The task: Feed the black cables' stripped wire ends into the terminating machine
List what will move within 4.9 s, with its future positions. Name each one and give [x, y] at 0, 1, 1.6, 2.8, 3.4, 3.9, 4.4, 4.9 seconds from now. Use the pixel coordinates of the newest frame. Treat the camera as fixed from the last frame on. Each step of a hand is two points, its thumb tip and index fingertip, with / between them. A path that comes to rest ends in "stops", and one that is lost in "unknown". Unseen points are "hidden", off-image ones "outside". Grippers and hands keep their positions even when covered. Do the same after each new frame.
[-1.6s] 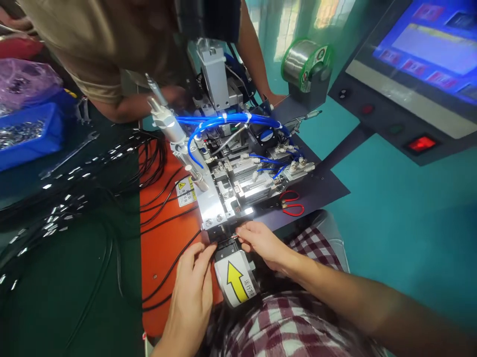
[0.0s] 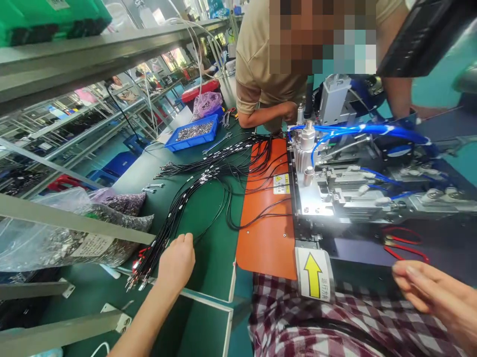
black cable with stripped end: [198, 236] [284, 259] [271, 263] [277, 257] [275, 257] stops
right hand: [401, 272]/[392, 272] [333, 266]/[331, 266] [358, 263]/[350, 251] [362, 264]/[362, 271] [365, 266]/[359, 262] [354, 256]/[352, 262] [357, 257]/[354, 260] [362, 275]/[350, 254]

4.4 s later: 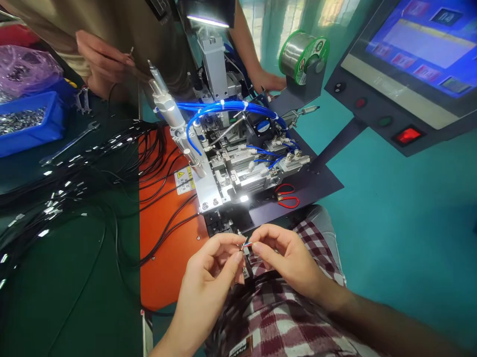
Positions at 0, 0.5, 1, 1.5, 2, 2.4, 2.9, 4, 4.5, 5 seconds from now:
black cable with stripped end: [164, 314] [166, 314] [163, 316] [166, 310] [169, 310] [175, 310] [165, 319] [164, 319] [160, 320] [158, 322]
left hand: [245, 251]/[245, 244] [242, 250]/[239, 240] [240, 248]/[240, 239] [238, 258]/[237, 247] [239, 255]/[236, 247] [240, 260]/[240, 252] [246, 258]/[247, 242] [235, 254]/[237, 252] [229, 241]/[230, 248] [234, 247]/[233, 256]
right hand: [251, 246]/[252, 248] [258, 260]/[246, 246] [260, 265]/[242, 251] [247, 245]/[249, 253] [247, 252]/[247, 249] [248, 251]/[251, 252] [251, 251]/[254, 255] [239, 254]/[245, 266] [234, 247]/[239, 253] [239, 249]/[241, 252]

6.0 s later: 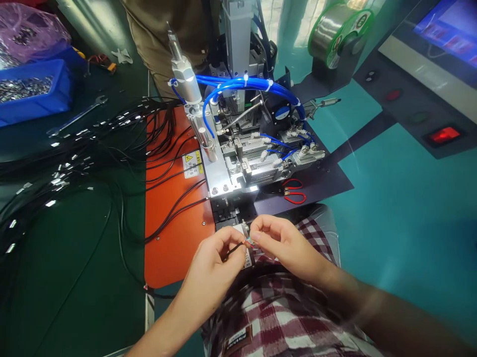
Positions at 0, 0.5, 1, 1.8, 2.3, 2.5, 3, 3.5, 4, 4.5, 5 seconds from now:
black cable with stripped end: [165, 296] [166, 289] [169, 288] [159, 285] [160, 255] stops
left hand: [251, 246]/[248, 254] [250, 245]/[248, 256] [253, 239]/[251, 257] [236, 231]/[239, 232] [216, 222]/[231, 212] stops
right hand: [248, 235]/[255, 243] [249, 232]/[258, 241] [249, 232]/[256, 242] [247, 215]/[255, 223] [237, 204]/[242, 212] [235, 205]/[241, 212] [235, 203]/[241, 211] [236, 204]/[241, 212] [238, 206]/[242, 213] stops

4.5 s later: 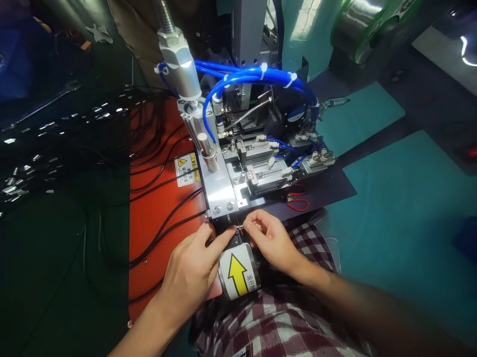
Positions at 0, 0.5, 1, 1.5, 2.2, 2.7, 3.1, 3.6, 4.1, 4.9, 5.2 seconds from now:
black cable with stripped end: [148, 293] [150, 291] [150, 290] [151, 291] [149, 300] [139, 309] [140, 309] [130, 320] [134, 317] [131, 325] [140, 324]

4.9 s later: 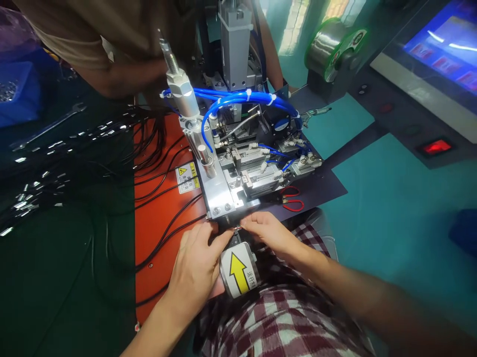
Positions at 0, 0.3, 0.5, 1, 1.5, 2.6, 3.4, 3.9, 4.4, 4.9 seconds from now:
black cable with stripped end: [155, 295] [158, 294] [159, 292] [158, 292] [164, 288] [155, 296] [172, 237] stops
black cable with stripped end: hidden hidden hidden hidden hidden hidden hidden [36, 329] [160, 345] [170, 325]
left hand: [218, 244]/[233, 231] [222, 246]/[235, 232] [222, 245]/[234, 231] [221, 246]/[234, 230] [226, 242]/[238, 227] [207, 272]/[210, 241] [200, 259]/[204, 232] outside/[25, 340] [118, 292]/[131, 254] [118, 326]/[128, 305]
right hand: [239, 222]/[244, 233] [238, 222]/[243, 232] [236, 221]/[245, 234] [241, 218]/[245, 234] [240, 220]/[244, 231] [240, 225]/[244, 230] [292, 229]/[285, 233] [300, 248]/[295, 244] outside/[200, 338] [276, 276]/[271, 266]

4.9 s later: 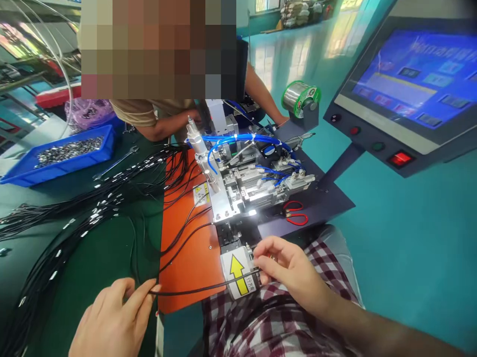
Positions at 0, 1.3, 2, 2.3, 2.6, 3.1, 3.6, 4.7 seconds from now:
left hand: [150, 295]/[157, 285] [246, 247]/[248, 254] [244, 246]/[246, 251] [246, 247]/[246, 250] [248, 248]/[243, 252] [243, 246]/[246, 253] [248, 249]/[250, 252] [247, 248]/[249, 255]
right hand: [253, 258]/[255, 257] [251, 233]/[249, 239] [245, 245]/[251, 250] [242, 249]/[248, 256] [244, 254]/[249, 261] [242, 254]/[249, 261] [245, 243]/[251, 249] [253, 244]/[251, 245]

